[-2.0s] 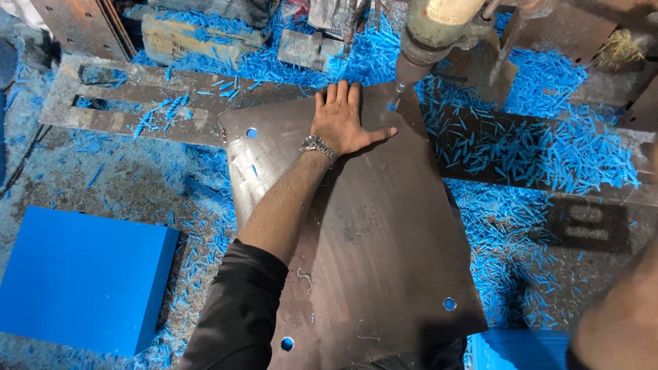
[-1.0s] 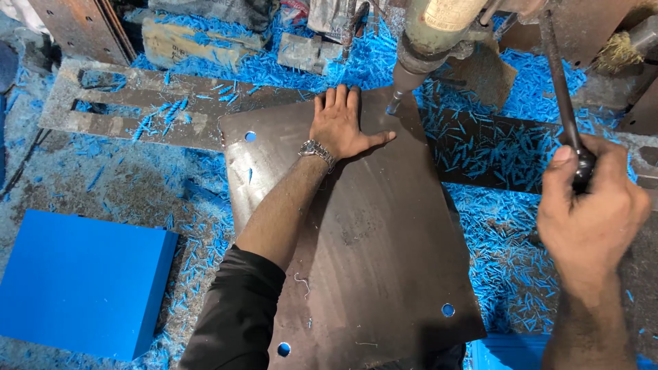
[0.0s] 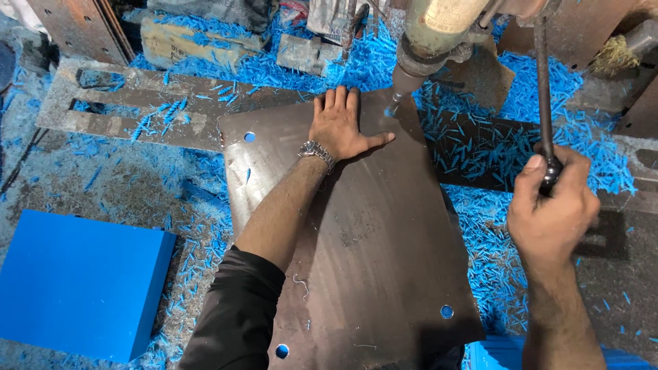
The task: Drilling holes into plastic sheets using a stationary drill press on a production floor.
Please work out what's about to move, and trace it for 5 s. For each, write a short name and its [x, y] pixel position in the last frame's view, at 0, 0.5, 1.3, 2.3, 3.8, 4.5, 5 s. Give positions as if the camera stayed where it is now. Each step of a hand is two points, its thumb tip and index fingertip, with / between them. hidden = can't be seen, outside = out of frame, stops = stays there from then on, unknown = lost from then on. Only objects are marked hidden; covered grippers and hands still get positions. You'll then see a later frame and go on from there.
drill press feed lever with black knob: [545, 101] [545, 99] [528, 100] [519, 99] [499, 83] [498, 75] [494, 71]
right hand: [539, 160]/[553, 152] [533, 162]/[547, 153] [512, 163]/[525, 157] [491, 151]/[506, 153] [466, 130]/[491, 128] [460, 118]/[489, 113] [458, 106]/[486, 107]

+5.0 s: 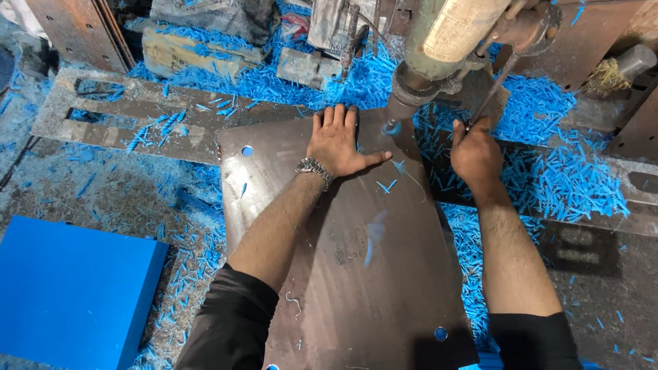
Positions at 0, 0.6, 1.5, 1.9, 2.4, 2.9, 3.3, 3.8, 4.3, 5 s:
drill press feed lever with black knob: [491, 92] [493, 81] [490, 73] [492, 68] [492, 72] [494, 68] [496, 62] [497, 65] [504, 55] [511, 118]
right hand: [456, 125]/[483, 126] [456, 112]/[482, 112] [461, 91]/[491, 82] [464, 84]/[491, 74] [462, 97]/[473, 92] [455, 71]/[471, 73] [496, 56]/[489, 44] [498, 56]/[486, 46] [494, 55]/[489, 46] [485, 186]/[490, 197]

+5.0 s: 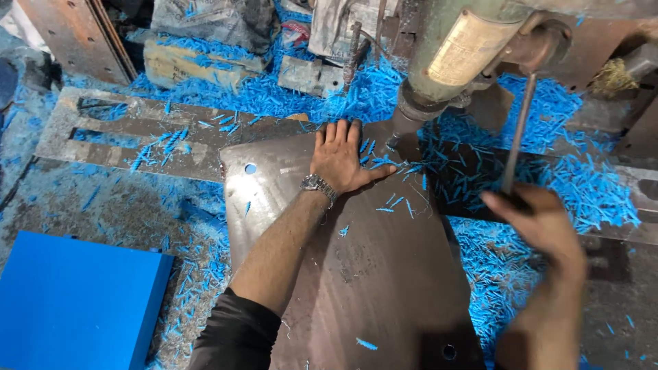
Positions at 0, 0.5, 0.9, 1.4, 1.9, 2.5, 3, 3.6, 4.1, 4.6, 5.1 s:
brown template plate on stack of blue plastic sheets: [345, 263] [338, 275] [341, 296] [338, 285] [339, 297] [281, 289] [309, 303] [327, 263] [330, 265] [328, 258] [328, 263]
left hand: [394, 171]/[353, 121] [396, 185]/[355, 131] [389, 199]/[345, 152] outside/[490, 365] outside outside outside outside [334, 276]/[320, 249] [347, 212]/[327, 182] [377, 182]/[345, 142]
right hand: [495, 198]/[499, 209] outside [540, 273]/[519, 277] [516, 289]/[504, 290] [392, 201]/[405, 189] [396, 255]/[415, 244] [426, 342]/[447, 323] [425, 334]/[449, 312] [429, 315]/[454, 309] [431, 310]/[452, 307] [426, 309]/[448, 308]

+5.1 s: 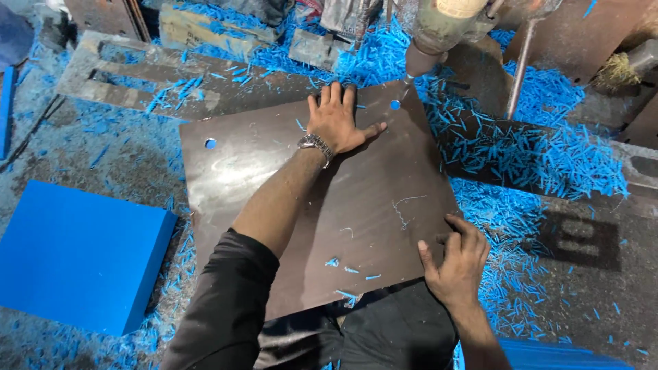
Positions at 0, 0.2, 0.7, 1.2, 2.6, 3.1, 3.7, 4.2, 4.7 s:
drill press feed lever with black knob: [521, 67] [521, 67] [521, 67] [521, 67] [521, 67] [521, 67] [600, 25] [568, 78] [554, 84]
left hand: [378, 128]/[351, 88] [380, 127]/[352, 88] [380, 124]/[354, 87] [380, 119]/[365, 92] [395, 124]/[351, 82] [397, 126]/[357, 85] [394, 124]/[351, 83] stops
right hand: [417, 242]/[438, 244] [420, 241]/[439, 243] [425, 238]/[441, 241] [426, 237]/[442, 242] [429, 235]/[446, 233] unknown

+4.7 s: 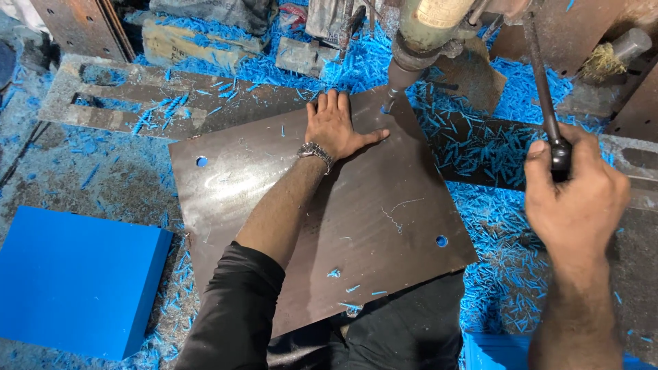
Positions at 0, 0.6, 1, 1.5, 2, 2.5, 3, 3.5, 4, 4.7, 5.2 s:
drill press feed lever with black knob: [543, 87] [537, 87] [535, 90] [529, 92] [521, 96] [521, 94] [511, 91] [507, 92] [504, 93] [500, 87] [495, 87]
right hand: [543, 143]/[562, 127] [533, 145]/[551, 133] [529, 149]/[547, 137] [520, 152]/[538, 140] [508, 153]/[526, 143] [504, 154]/[523, 147] [492, 152]/[511, 148] [482, 146]/[500, 144] [476, 146]/[495, 145] [468, 141]/[491, 137] [462, 135]/[486, 137]

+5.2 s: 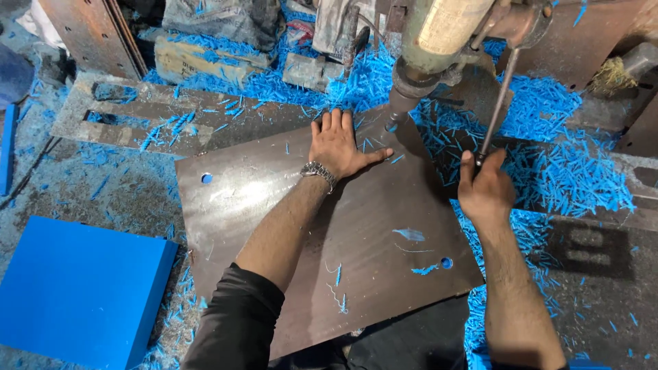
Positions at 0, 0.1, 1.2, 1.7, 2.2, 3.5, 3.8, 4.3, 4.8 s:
drill press feed lever with black knob: [500, 105] [500, 101] [494, 96] [492, 90] [493, 81] [491, 71] [488, 73] [497, 67] [495, 62]
right hand: [466, 154]/[490, 155] [465, 152]/[491, 154] [459, 138]/[489, 132] [456, 127]/[486, 123] [456, 115]/[486, 112] [462, 93]/[493, 81] [464, 89]/[494, 73] [450, 82]/[477, 71] [491, 55]/[473, 57]

